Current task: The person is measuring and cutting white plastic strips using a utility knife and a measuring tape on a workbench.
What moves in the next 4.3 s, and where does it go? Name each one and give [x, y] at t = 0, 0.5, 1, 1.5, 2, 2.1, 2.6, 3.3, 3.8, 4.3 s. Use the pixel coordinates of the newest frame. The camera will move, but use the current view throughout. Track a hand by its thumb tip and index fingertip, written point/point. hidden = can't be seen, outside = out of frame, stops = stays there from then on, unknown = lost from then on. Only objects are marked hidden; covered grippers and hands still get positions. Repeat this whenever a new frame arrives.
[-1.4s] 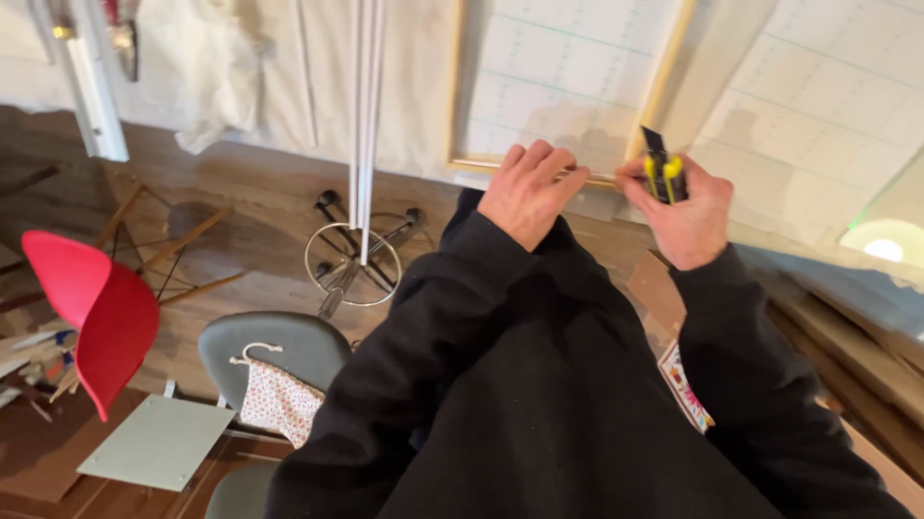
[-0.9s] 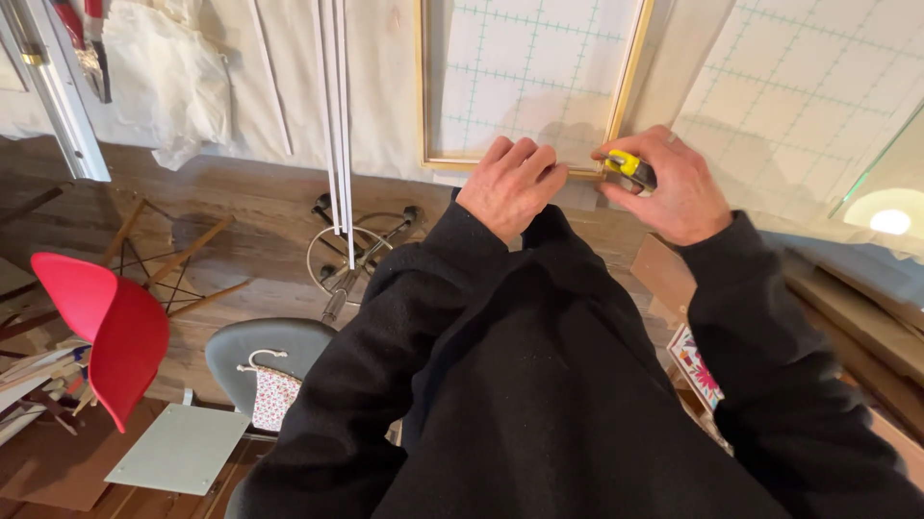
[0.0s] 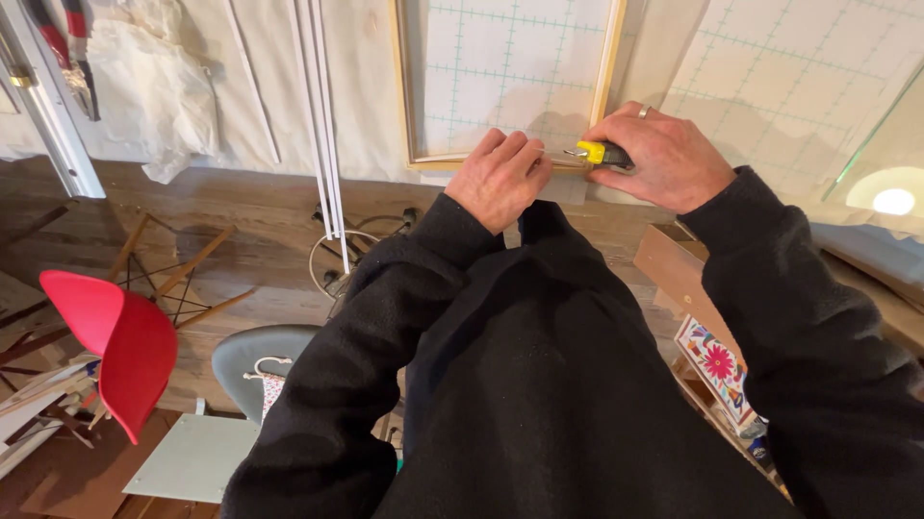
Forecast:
yellow and black utility knife: [602, 153] [602, 151] [598, 151] [593, 157] [595, 156] [594, 157] [588, 159] [593, 158] [637, 115] [625, 54]
left hand: [532, 177]/[535, 167] [526, 185]/[533, 171] [434, 169]/[439, 154] [428, 171]/[427, 156] [400, 176]/[402, 157] [399, 179]/[405, 157] [408, 176]/[410, 156] [405, 174]/[407, 155] [409, 148]/[398, 135] [402, 105]/[390, 78]
right hand: [592, 178]/[595, 142] [590, 176]/[591, 137] [577, 167]/[594, 143] [574, 166]/[589, 147] [573, 163]/[594, 145] [573, 163]/[594, 145] [577, 168]/[592, 145] [573, 164]/[592, 147] [587, 134]/[617, 117] [584, 80]/[617, 60]

